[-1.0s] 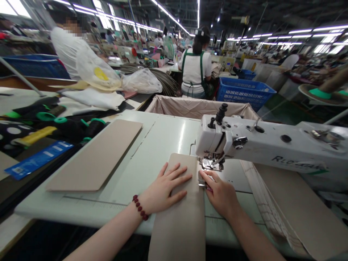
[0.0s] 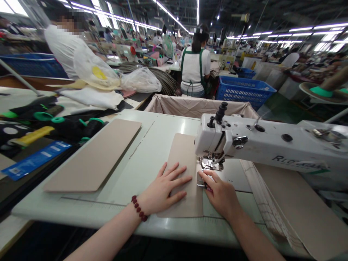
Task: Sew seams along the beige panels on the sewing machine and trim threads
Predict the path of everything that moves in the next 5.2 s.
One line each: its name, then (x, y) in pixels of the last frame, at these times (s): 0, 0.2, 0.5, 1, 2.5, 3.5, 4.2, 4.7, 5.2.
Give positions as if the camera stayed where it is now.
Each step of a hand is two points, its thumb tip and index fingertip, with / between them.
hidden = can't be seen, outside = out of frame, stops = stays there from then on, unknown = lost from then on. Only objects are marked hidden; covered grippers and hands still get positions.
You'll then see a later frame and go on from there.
beige fabric panel: (183, 168) (183, 162) (183, 154) (184, 144) (185, 138) (136, 206) (164, 235) outside hidden
thread snips: (204, 186) (204, 185) (205, 186) (206, 186) (207, 186) (220, 219) outside outside outside
right hand: (210, 186)/(200, 171) (210, 186)/(200, 172) (209, 187)/(200, 172) (209, 186)/(200, 172) (209, 187)/(200, 173) (218, 220)/(212, 211) outside outside outside

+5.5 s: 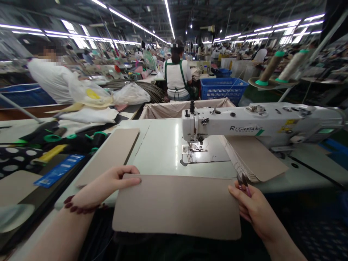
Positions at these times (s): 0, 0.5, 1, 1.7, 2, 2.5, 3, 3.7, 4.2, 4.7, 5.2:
beige fabric panel: (178, 205) (174, 202) (175, 203) (110, 129) (112, 153) (112, 152) (110, 155) stops
beige fabric panel: (254, 154) (254, 154) (254, 154) (254, 154) (254, 154) (254, 154) (254, 154) (247, 163) (177, 195) (173, 188) (177, 183)
thread snips: (244, 185) (232, 180) (235, 181) (217, 172) (214, 160) (208, 145) (210, 144) (269, 207) (198, 179) (191, 158) (193, 159)
left hand: (140, 179)/(137, 183) (125, 166)/(124, 175) (125, 169)/(126, 176) (77, 150)/(84, 138) (115, 176)/(119, 167) (117, 177)/(122, 167) (147, 177)/(153, 167) (184, 171)/(192, 165) (182, 182)/(185, 169) (175, 174)/(178, 160) (179, 165)/(183, 154)
right hand: (229, 186)/(235, 194) (219, 183)/(221, 185) (221, 185)/(223, 184) (208, 173)/(205, 178) (206, 160)/(202, 164) (201, 142)/(196, 146) (206, 147)/(202, 151) (265, 200)/(253, 187) (198, 183)/(191, 177) (194, 158)/(186, 149) (196, 160)/(188, 152)

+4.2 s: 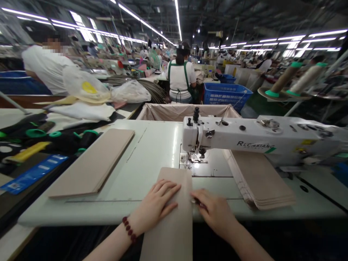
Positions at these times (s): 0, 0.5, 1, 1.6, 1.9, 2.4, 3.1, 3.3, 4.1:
beige fabric panel: (171, 217) (166, 205) (172, 197) (173, 194) (174, 191) (171, 180) (174, 161) (174, 156) (174, 142)
thread snips: (198, 203) (191, 173) (193, 174) stops
left hand: (178, 204)/(183, 187) (170, 192)/(175, 175) (177, 180)/(182, 167) (177, 180)/(182, 167) (176, 179)/(181, 167) (176, 179)/(181, 169) (176, 179)/(181, 169) (176, 180)/(181, 169) (176, 179)/(180, 166)
right hand: (197, 209)/(189, 199) (194, 173)/(186, 162) (196, 175)/(188, 164) stops

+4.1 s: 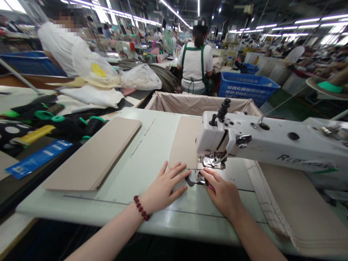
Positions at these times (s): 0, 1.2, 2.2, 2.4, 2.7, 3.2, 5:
beige fabric panel: (186, 141) (185, 136) (156, 196) (162, 198) (166, 204) (164, 204) (104, 153)
thread snips: (208, 184) (209, 183) outside outside outside outside hidden
left hand: (186, 188)/(192, 172) (193, 166)/(193, 152) (152, 223)/(167, 205) (154, 224)/(171, 212) (181, 225)/(188, 213) (226, 246)/(223, 250) outside
right hand: (210, 184)/(202, 171) (211, 185)/(203, 171) outside outside outside outside unknown

